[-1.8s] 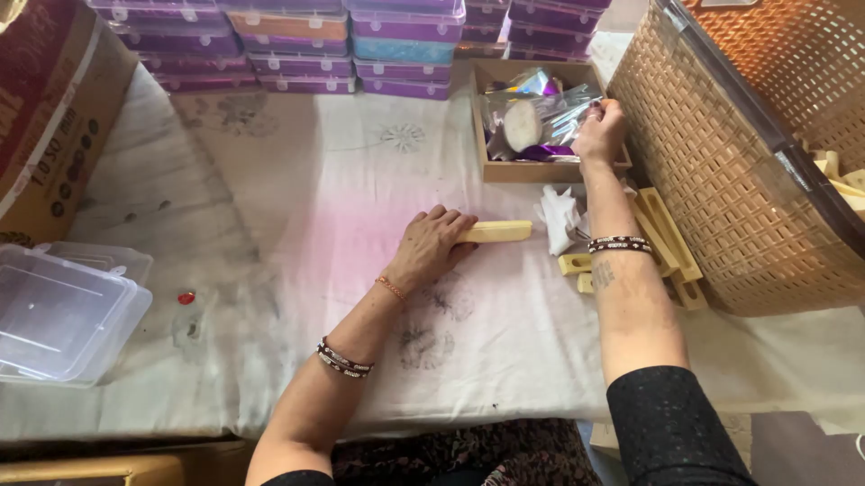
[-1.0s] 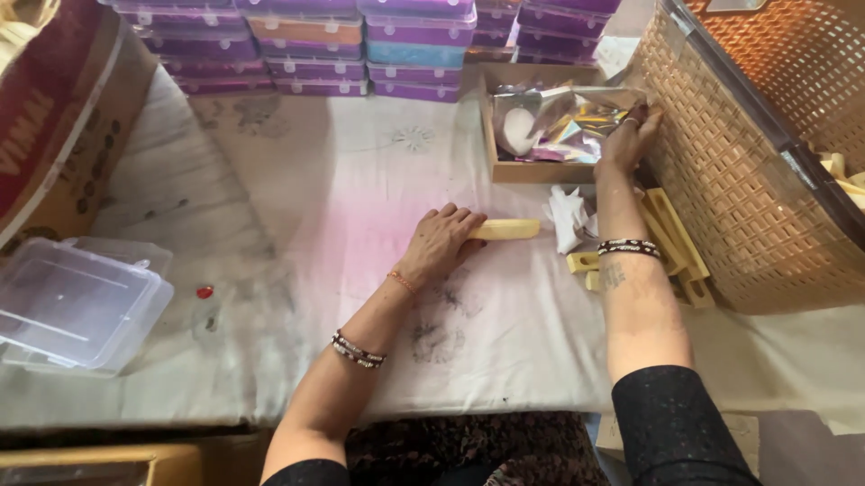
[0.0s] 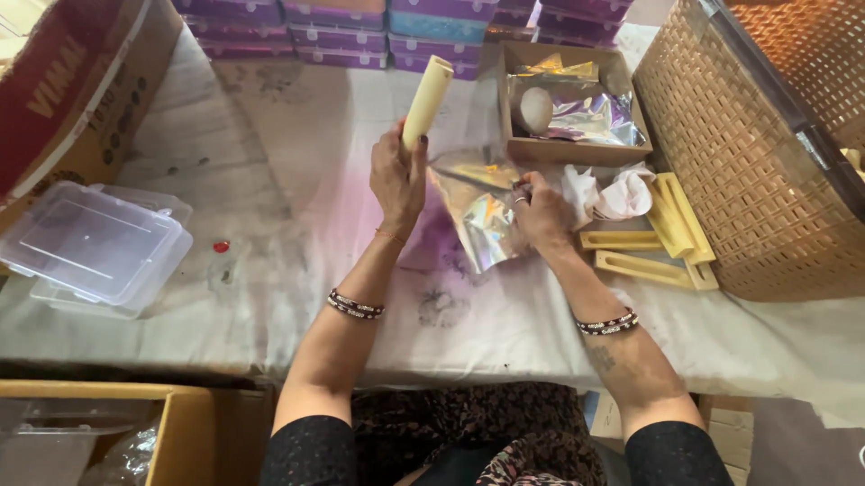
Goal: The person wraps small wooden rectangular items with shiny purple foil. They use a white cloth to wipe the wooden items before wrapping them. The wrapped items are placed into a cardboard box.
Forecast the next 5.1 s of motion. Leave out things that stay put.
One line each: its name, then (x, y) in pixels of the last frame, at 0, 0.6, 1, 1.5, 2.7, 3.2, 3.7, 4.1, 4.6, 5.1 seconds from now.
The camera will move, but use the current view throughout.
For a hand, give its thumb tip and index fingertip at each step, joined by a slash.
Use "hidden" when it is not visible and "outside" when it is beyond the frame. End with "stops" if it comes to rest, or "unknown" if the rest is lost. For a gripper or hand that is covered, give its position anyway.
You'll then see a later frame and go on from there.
pale wooden rectangular piece: (424, 108) (523, 206) (562, 299) (485, 159) (491, 221) (490, 223) (492, 225) (469, 217) (479, 219) (490, 220)
shiny purple and silver foil sheet: (478, 209) (491, 232) (481, 215) (477, 221) (452, 185) (453, 185) (449, 210) (445, 196) (452, 206) (456, 195)
left hand: (422, 137)/(406, 117) (502, 221)/(507, 194) (531, 291)/(553, 289) (472, 179)/(470, 163) (479, 229)/(476, 208) (481, 229)/(477, 212) (477, 234)/(483, 202) (483, 232)/(476, 207) (480, 231)/(480, 200) (478, 230)/(469, 209)
right hand: (519, 191)/(521, 181) (518, 188)/(535, 164) (522, 193)/(525, 176) (511, 192)/(526, 175) (553, 157)/(567, 127) (563, 143)/(556, 130) (553, 130)/(550, 115) (482, 198)/(485, 195) (490, 195)/(491, 170) (504, 191)/(501, 180)

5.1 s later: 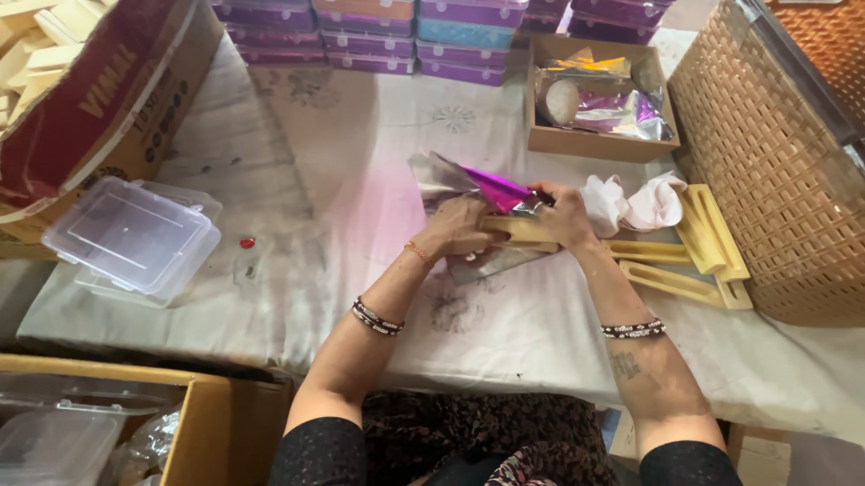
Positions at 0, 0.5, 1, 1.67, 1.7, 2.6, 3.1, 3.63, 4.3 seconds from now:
pale wooden rectangular piece: (514, 229) (521, 228) (514, 212) (495, 209) (495, 209) (502, 200) (505, 214) stops
shiny purple and silver foil sheet: (480, 203) (514, 177) (511, 193) (523, 166) (523, 166) (520, 170) (520, 180) (519, 190) (521, 187)
left hand: (500, 240)/(492, 217) (503, 237)/(500, 216) (495, 219)/(491, 199) (496, 222)/(502, 196) (496, 222)/(502, 198) (489, 228)/(497, 183) (489, 210)/(489, 202) (478, 185)/(476, 167) (487, 217)/(485, 196)
right hand: (529, 200)/(526, 189) (551, 188)/(553, 186) (559, 175)/(580, 170) (511, 215)/(512, 206) (508, 219)/(508, 209) (517, 211)/(516, 192) (524, 224)/(510, 201) stops

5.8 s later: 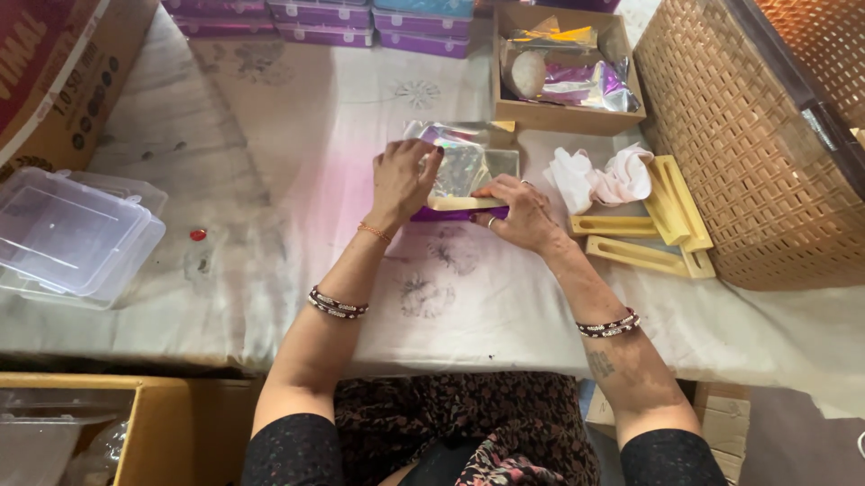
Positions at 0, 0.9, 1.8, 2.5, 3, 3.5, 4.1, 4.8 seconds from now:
left hand: (439, 155)/(434, 151) (462, 189)/(460, 188) (452, 180)/(457, 164) (452, 204)/(449, 183) (450, 191)/(450, 185) (450, 187)/(451, 178) (453, 202)/(455, 186) (451, 182)/(449, 181)
right hand: (478, 220)/(476, 195) (515, 180)/(517, 166) (482, 215)/(481, 189) (492, 207)/(482, 185) (488, 198)/(484, 182) (491, 186)/(490, 180) (491, 189)/(491, 175) (491, 194)/(488, 177)

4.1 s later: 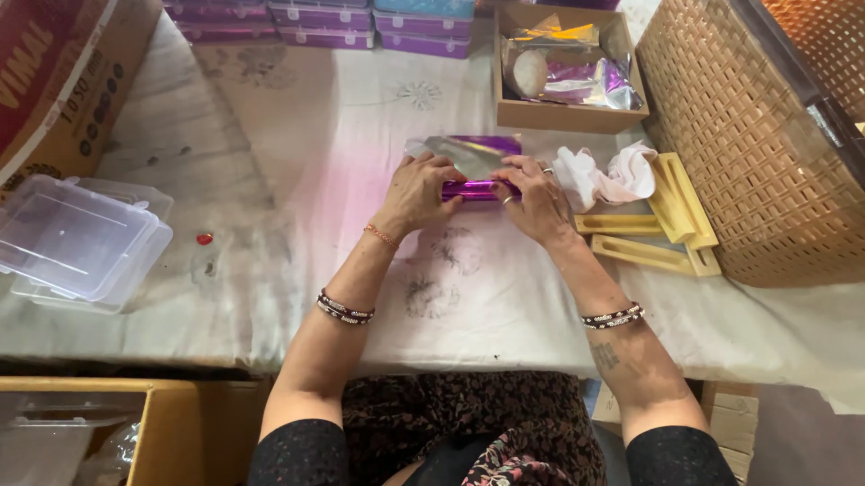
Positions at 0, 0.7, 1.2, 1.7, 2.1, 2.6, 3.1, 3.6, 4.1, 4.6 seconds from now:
shiny purple and silver foil sheet: (470, 175) (471, 182) stops
left hand: (458, 202)/(460, 186) (455, 182)/(453, 181) (457, 179)/(458, 172) (460, 204)/(456, 182) (455, 203)/(456, 184) (456, 195)/(456, 185) (463, 203)/(454, 188) (455, 202)/(456, 183) stops
right hand: (496, 189)/(495, 175) (496, 194)/(493, 177) (495, 188)/(498, 186) (493, 192)/(501, 179) (493, 202)/(494, 179) (495, 195)/(493, 181) (496, 189)/(493, 183) (489, 206)/(493, 179) (494, 202)/(490, 175) (502, 197)/(499, 176)

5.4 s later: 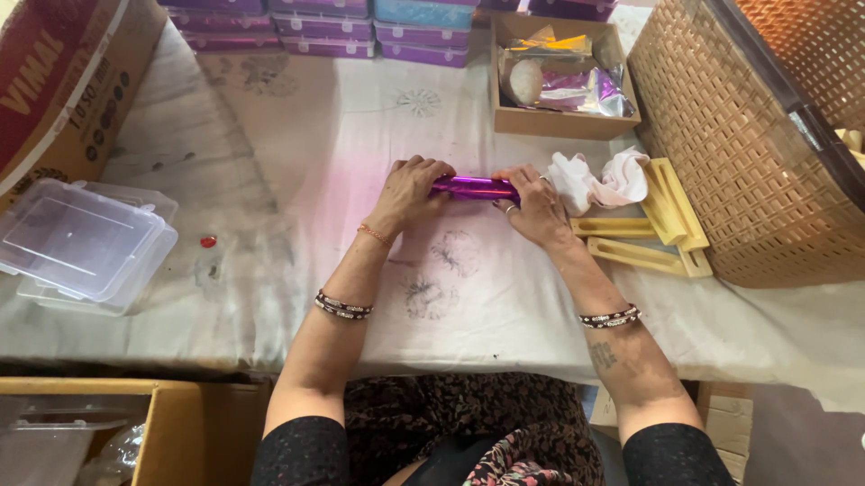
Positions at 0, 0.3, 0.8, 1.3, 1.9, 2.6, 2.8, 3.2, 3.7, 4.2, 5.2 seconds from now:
shiny purple and silver foil sheet: (473, 188) (475, 186) (476, 184) (474, 184) (467, 164) (473, 113) (475, 98) (474, 80) (481, 85) stops
left hand: (444, 194)/(450, 177) (443, 198)/(452, 173) (445, 188)/(451, 170) (441, 185)/(446, 163) (443, 184)/(448, 152) (448, 193)/(453, 181) (449, 197)/(450, 183) (446, 199)/(447, 184) (449, 198)/(451, 185) stops
right hand: (498, 205)/(496, 177) (500, 201)/(499, 176) (500, 205)/(500, 174) (497, 203)/(497, 173) (499, 197)/(503, 173) (470, 153)/(481, 145) (474, 134)/(479, 128) (459, 116)/(474, 109) (450, 131)/(470, 101) (471, 194)/(475, 182) (632, 184)/(640, 165)

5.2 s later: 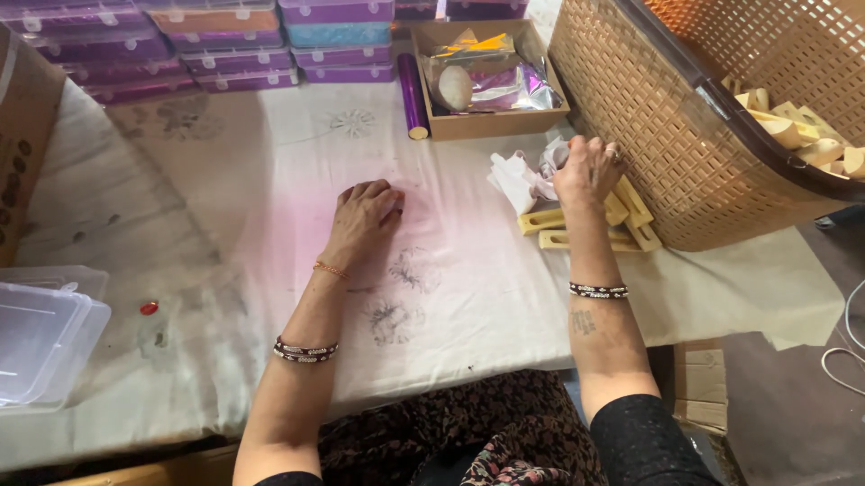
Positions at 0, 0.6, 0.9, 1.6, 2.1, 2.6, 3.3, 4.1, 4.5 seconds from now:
white cloth: (534, 175) (532, 169) (478, 149) (447, 196) (484, 182) (455, 164) (408, 176) (448, 180) (464, 177)
pair of slotted wooden pieces: (622, 200) (612, 197) (515, 161) (432, 207) (401, 189) (366, 177) (364, 183) (364, 183) (375, 179)
left hand: (395, 214)/(399, 200) (396, 211)/(399, 198) (398, 207)/(397, 177) (413, 223)/(406, 198) (378, 204)/(372, 191) (346, 196)/(337, 180) (413, 196)/(428, 190) (384, 189)/(385, 180) (374, 203)/(368, 195)
right hand: (568, 167)/(572, 148) (572, 161)/(580, 129) (478, 154)/(465, 144) (463, 178)/(468, 150) (521, 148)/(522, 140) (436, 209)/(434, 172) (423, 209)/(409, 195) (448, 186)/(442, 161) (450, 195)/(464, 160)

